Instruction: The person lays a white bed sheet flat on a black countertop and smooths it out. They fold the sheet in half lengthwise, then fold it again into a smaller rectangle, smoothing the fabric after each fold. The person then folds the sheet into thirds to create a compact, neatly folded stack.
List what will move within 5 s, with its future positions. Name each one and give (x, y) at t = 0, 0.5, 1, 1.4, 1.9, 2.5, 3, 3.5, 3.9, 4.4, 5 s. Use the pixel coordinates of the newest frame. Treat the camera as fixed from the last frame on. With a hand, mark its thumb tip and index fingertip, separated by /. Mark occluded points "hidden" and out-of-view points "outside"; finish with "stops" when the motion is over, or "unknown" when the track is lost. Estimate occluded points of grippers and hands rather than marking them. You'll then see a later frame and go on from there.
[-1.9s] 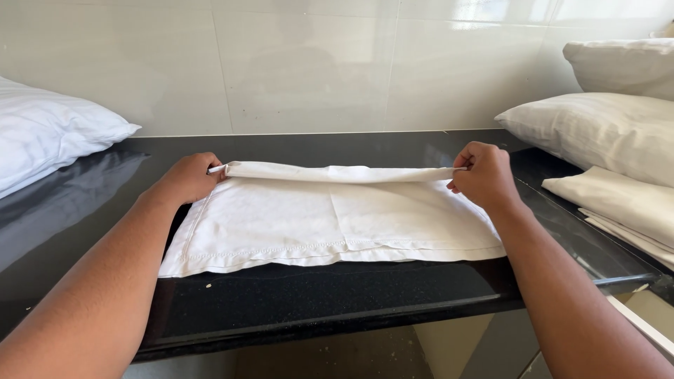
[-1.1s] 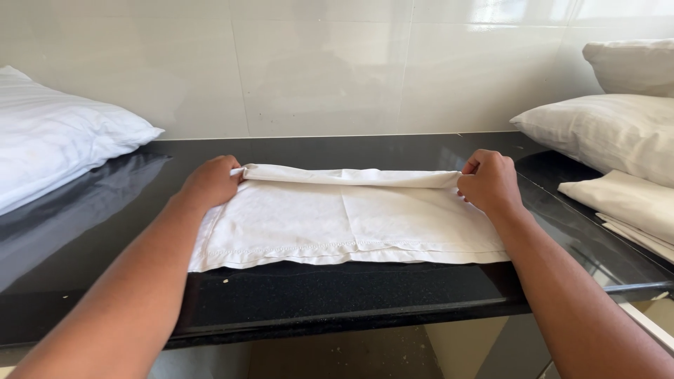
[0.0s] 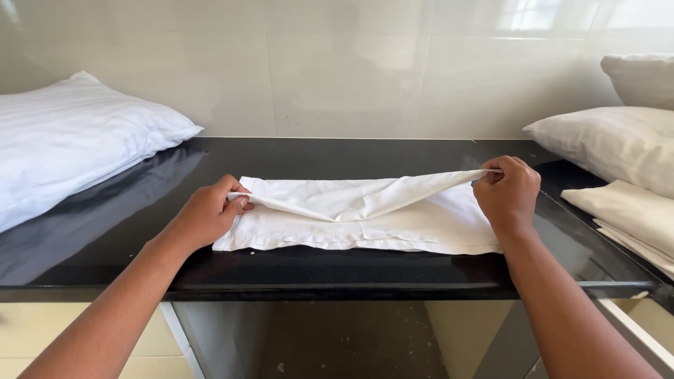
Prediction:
white bed sheet: (356, 214) (364, 216) (370, 216) (370, 220) (370, 221) (371, 219) (365, 212) (369, 207) (371, 211) (369, 210) (368, 204)
left hand: (245, 200)/(241, 198) (236, 205)/(237, 202) (240, 238)/(234, 230) (235, 237)/(230, 230) (251, 247)/(244, 236) (240, 226)/(242, 220) (237, 222)/(234, 215) (243, 216)/(240, 209) (243, 217)/(240, 209) (244, 219)/(240, 209) (250, 218)/(257, 211)
right hand: (493, 171)/(487, 166) (532, 188)/(519, 177) (508, 230)/(509, 221) (522, 229)/(523, 227) (519, 244)/(511, 233) (523, 228)/(521, 231) (481, 232)/(484, 225) (496, 198)/(497, 193) (474, 237)/(478, 224) (497, 227)/(489, 218) (471, 221)/(478, 216)

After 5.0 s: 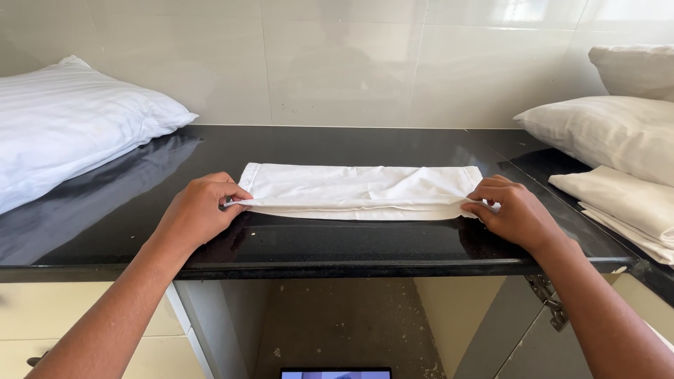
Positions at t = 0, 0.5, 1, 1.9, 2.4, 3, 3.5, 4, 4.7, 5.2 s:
left hand: (241, 207)/(249, 200) (243, 210)/(238, 202) (241, 209)/(238, 201) (239, 209)/(251, 202) (238, 208)/(247, 201) (241, 202)/(248, 204) (241, 212)/(244, 200) (249, 210)/(248, 189) (378, 209)/(375, 185) (304, 213)/(290, 178)
right hand: (462, 209)/(470, 204) (481, 193)/(475, 187) (471, 213)/(478, 205) (491, 210)/(487, 199) (496, 215)/(501, 206) (484, 208)/(503, 220) (460, 190)/(475, 190) (420, 221)/(441, 190) (421, 216)/(437, 184) (420, 215)/(435, 183)

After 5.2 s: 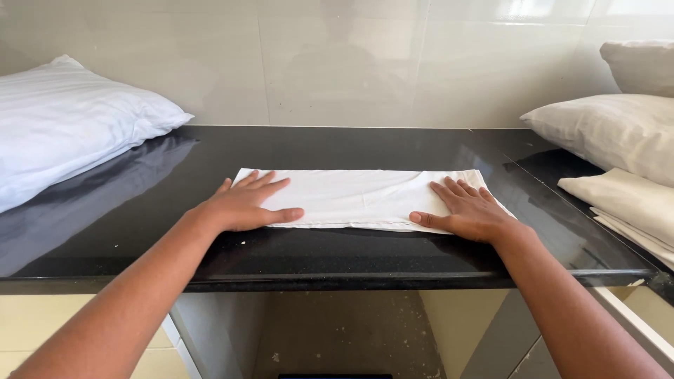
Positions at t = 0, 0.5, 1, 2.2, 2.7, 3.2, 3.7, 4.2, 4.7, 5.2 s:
left hand: (298, 216)/(285, 180) (319, 186)/(287, 184) (370, 192)/(366, 173) (385, 212)/(363, 174) (363, 183)/(343, 162) (288, 167)/(266, 154) (273, 166)/(261, 174) (276, 165)/(259, 174) (379, 203)/(370, 185) (366, 182)/(363, 168)
right hand: (418, 219)/(434, 185) (417, 222)/(435, 184) (419, 225)/(436, 185) (358, 187)/(363, 172) (423, 181)/(447, 167) (444, 174)/(460, 164) (461, 171)/(472, 170) (466, 172)/(477, 175) (380, 185)/(384, 174) (391, 183)/(396, 167)

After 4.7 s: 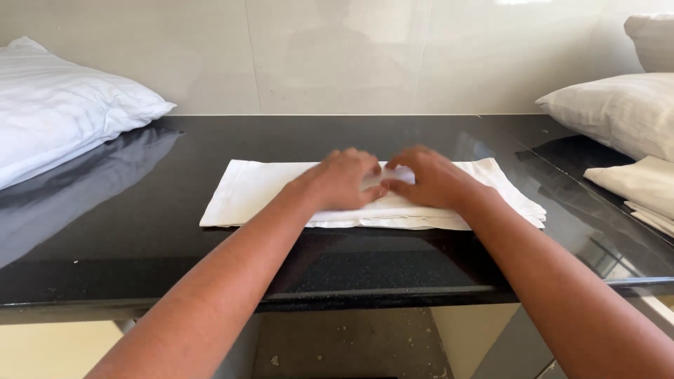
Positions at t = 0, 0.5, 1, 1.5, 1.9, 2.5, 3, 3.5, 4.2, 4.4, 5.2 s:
white bed sheet: (369, 196) (373, 191) (373, 192) (371, 192) (373, 191) (374, 188) (371, 185) (371, 187) (370, 181) stops
left hand: (386, 200)/(375, 180) (371, 177)/(366, 162) (333, 167)/(317, 150) (295, 159)/(267, 147) (293, 156)/(266, 153) (380, 193)/(374, 168) (363, 181)/(351, 161) (361, 183)/(347, 161) (376, 184)/(366, 169) (378, 196)/(371, 171) (369, 191)/(358, 170)
right hand: (387, 180)/(390, 167) (397, 177)/(401, 160) (425, 171)/(455, 153) (440, 164)/(466, 155) (438, 163)/(467, 151) (398, 184)/(425, 162) (397, 180)/(422, 160) (418, 178)/(443, 160) (405, 186)/(427, 160) (406, 188)/(429, 162) (409, 186)/(439, 161)

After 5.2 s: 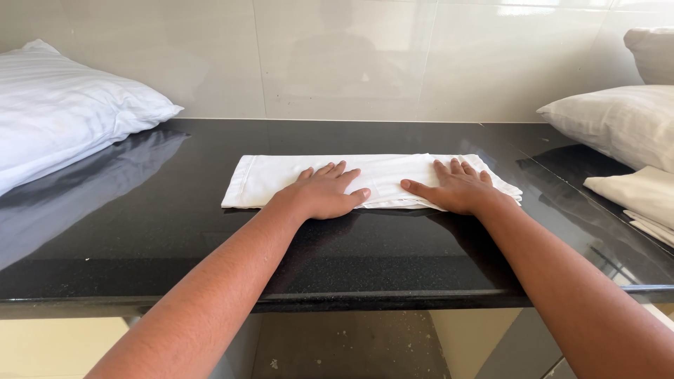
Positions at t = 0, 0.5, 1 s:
left hand: (367, 190)/(357, 170) (340, 202)/(309, 167) (274, 161)/(260, 152)

